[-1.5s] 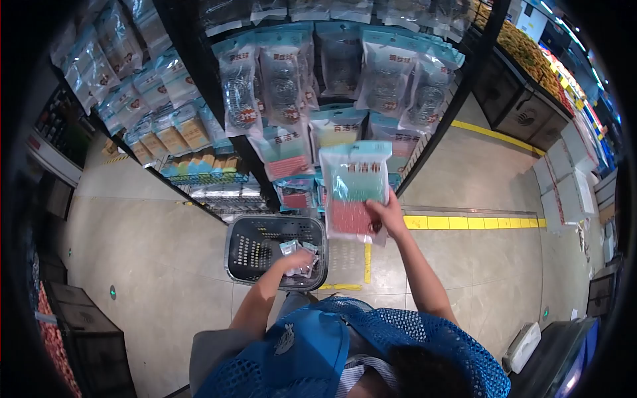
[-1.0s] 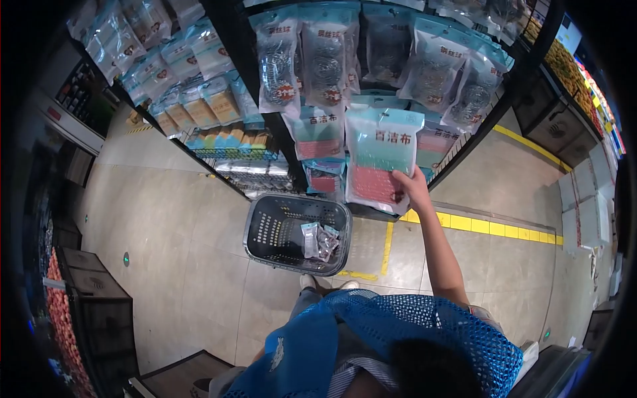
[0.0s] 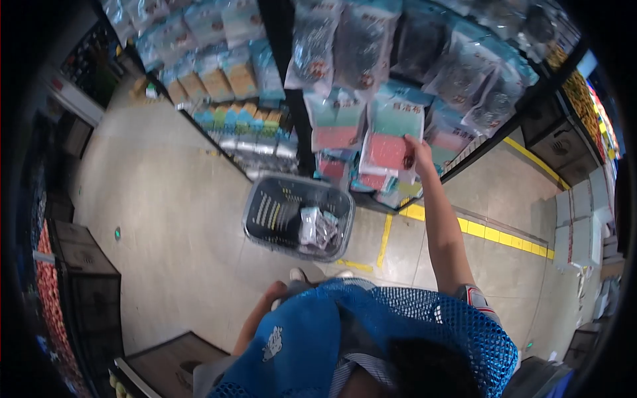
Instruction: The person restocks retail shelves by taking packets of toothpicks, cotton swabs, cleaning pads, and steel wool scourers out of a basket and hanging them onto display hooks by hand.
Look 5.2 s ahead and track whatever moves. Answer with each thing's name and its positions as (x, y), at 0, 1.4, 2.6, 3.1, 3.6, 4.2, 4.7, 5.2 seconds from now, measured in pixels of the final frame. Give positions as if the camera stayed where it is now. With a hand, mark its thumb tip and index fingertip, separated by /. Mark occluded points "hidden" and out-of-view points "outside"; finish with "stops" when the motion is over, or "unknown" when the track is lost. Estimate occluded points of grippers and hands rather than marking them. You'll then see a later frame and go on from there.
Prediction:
right hand: (407, 137)/(406, 140) (311, 227)/(314, 226) (312, 232)/(320, 227) (314, 228)/(318, 226) (318, 229)/(322, 226) (301, 223)/(304, 221) (302, 221)/(306, 220) (302, 216)/(304, 216)

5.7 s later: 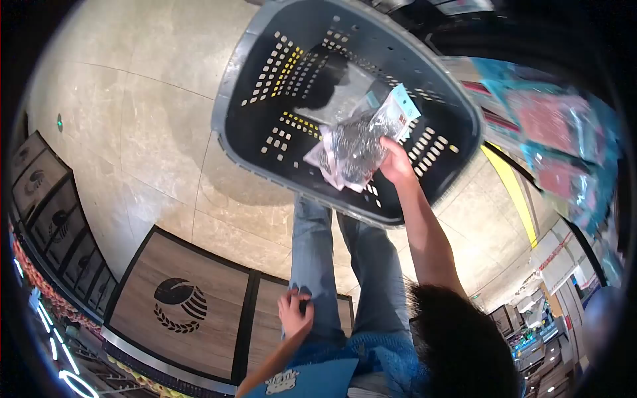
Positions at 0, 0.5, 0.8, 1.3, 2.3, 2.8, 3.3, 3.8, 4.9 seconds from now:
steel wool scourer packet: (366, 137) outside hidden hidden hidden hidden hidden hidden hidden
left hand: (308, 304)/(304, 297) outside/(414, 384) outside unknown
right hand: (384, 140)/(378, 127) outside unknown

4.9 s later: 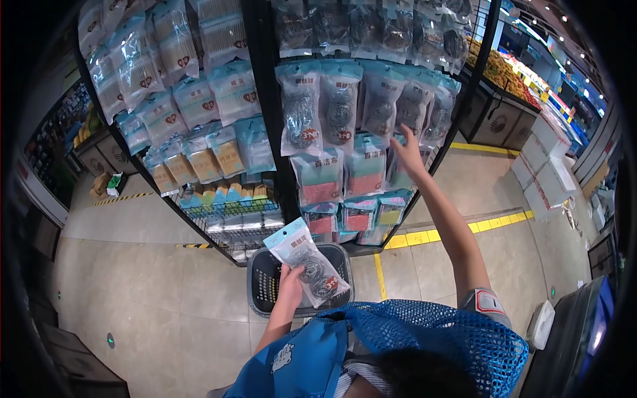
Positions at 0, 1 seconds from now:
steel wool scourer packet: (309, 265) (397, 107)
left hand: (301, 268)/(298, 253) (334, 303)/(338, 304)
right hand: (388, 140)/(393, 127) (398, 117)/(409, 95)

